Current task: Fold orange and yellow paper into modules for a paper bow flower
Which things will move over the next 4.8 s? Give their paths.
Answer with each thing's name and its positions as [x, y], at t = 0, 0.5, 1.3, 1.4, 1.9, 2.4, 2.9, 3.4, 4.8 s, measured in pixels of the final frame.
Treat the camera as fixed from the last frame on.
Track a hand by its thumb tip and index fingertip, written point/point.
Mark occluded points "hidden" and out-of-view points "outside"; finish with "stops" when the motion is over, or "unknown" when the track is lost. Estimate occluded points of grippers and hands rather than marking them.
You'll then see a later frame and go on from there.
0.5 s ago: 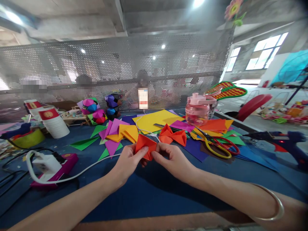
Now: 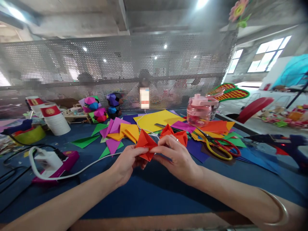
orange folded paper module: [146, 145] [147, 154] [153, 156] [155, 154] [151, 154] [150, 154] [153, 150] [152, 149] [157, 154]
left hand: [149, 146]/[151, 148] [153, 148]/[154, 150] [158, 159]/[159, 157] [159, 158]/[160, 157] [154, 154]/[152, 160] [153, 154]/[150, 156] [144, 155]/[149, 159] [143, 154]/[149, 157] [149, 156]/[148, 163]
right hand: [155, 154]/[151, 153] [156, 154]/[154, 159] [159, 155]/[155, 154] [159, 155]/[155, 154] [155, 155]/[154, 155] [154, 155]/[153, 154] [158, 152]/[153, 148] [159, 152]/[152, 147] [158, 155]/[154, 156]

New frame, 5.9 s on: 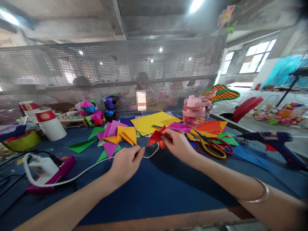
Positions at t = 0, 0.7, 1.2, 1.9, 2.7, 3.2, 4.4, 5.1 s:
orange folded paper module: [158, 137] [164, 133] stops
golden yellow paper square: [128, 133] [128, 133] [129, 133] [127, 133] [157, 137] [155, 148] [146, 151] [152, 162]
left hand: [143, 156]/[139, 153] [133, 140]/[131, 135] [131, 138]/[131, 134] [132, 137]/[131, 132] [145, 157]/[158, 148] [142, 149]/[149, 151] [145, 150]/[146, 146] [146, 172]/[156, 162]
right hand: [162, 137]/[161, 138] [168, 130]/[166, 126] [160, 141]/[157, 140] [158, 144]/[154, 144] [161, 137]/[153, 141] [154, 143]/[153, 146] [153, 163]/[145, 153] [163, 166]/[153, 166]

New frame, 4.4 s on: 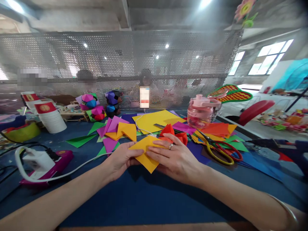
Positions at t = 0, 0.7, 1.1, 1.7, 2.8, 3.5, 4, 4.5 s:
golden yellow paper square: [148, 153] [155, 169] [158, 175] [158, 171] [158, 171] [162, 165] [157, 181] [157, 181]
left hand: [146, 150]/[148, 145] [146, 175]/[157, 164] [152, 184]/[159, 178] [155, 178]/[159, 171] [153, 172]/[158, 165] [143, 146]/[139, 166] [157, 162]/[157, 159] [162, 169]/[166, 166]
right hand: [155, 165]/[147, 153] [166, 170]/[155, 169] [167, 190]/[158, 182] [166, 181]/[172, 189] [162, 182]/[166, 186] [179, 167]/[164, 166] [171, 194]/[161, 184] [162, 173]/[172, 173]

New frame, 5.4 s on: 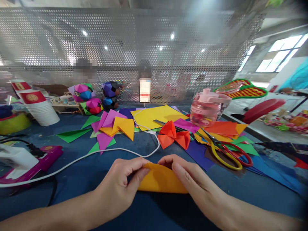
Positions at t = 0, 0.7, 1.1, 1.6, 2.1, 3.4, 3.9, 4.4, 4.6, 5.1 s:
golden yellow paper square: [161, 179] [160, 184] [166, 183] [160, 184] [159, 190] [155, 202] [155, 200] [158, 192] [158, 194] [157, 197]
left hand: [150, 170]/[155, 177] [142, 174]/[156, 177] [154, 185]/[160, 193] [154, 174]/[153, 178] [157, 179]/[151, 171] [161, 184]/[151, 189] [160, 180]/[155, 186] outside/[168, 219] [145, 229]/[165, 223] outside
right hand: [170, 165]/[160, 165] [165, 175]/[169, 183] [166, 167]/[163, 174] [164, 173]/[162, 183] [164, 177]/[162, 187] [163, 181]/[164, 191] [164, 179]/[165, 187] [166, 180]/[166, 187] [166, 177]/[165, 186] [164, 176]/[165, 185]

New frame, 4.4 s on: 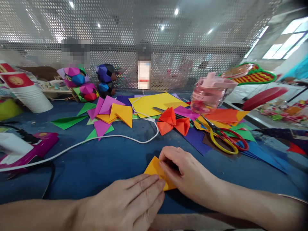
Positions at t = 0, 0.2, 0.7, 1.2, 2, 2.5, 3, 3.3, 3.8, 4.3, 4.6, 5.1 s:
left hand: [153, 209]/[166, 198] [144, 206]/[162, 201] outside/[142, 209] [144, 225]/[156, 207] unknown
right hand: [164, 163]/[165, 170] [164, 161]/[163, 169] [163, 160]/[163, 168] [163, 161]/[163, 168] [161, 160]/[163, 168] [161, 160]/[162, 167] [164, 160]/[163, 169] [164, 161]/[164, 169] [164, 160]/[165, 169] [164, 160]/[164, 170] [165, 160]/[164, 170] [165, 162]/[162, 165]

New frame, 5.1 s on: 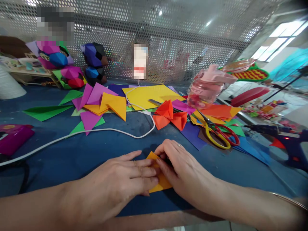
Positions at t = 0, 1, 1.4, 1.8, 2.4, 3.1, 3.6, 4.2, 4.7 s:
golden yellow paper square: [156, 174] [158, 176] [159, 176] [160, 177] [150, 173] [148, 144] [154, 150] [147, 149] [147, 165]
left hand: [150, 192]/[165, 186] [143, 188]/[160, 176] [141, 185]/[160, 174] [143, 184]/[161, 173] [144, 180]/[147, 142] [145, 148]/[131, 160] [147, 160]/[136, 168] [139, 150]/[130, 162] [137, 163]/[146, 161]
right hand: [162, 158]/[158, 161] [175, 177]/[172, 146] [187, 176]/[176, 149] [200, 171]/[183, 161] [153, 189]/[156, 159] [146, 158]/[149, 154] [150, 169]/[152, 162] [152, 154]/[156, 153] [185, 132]/[180, 126]

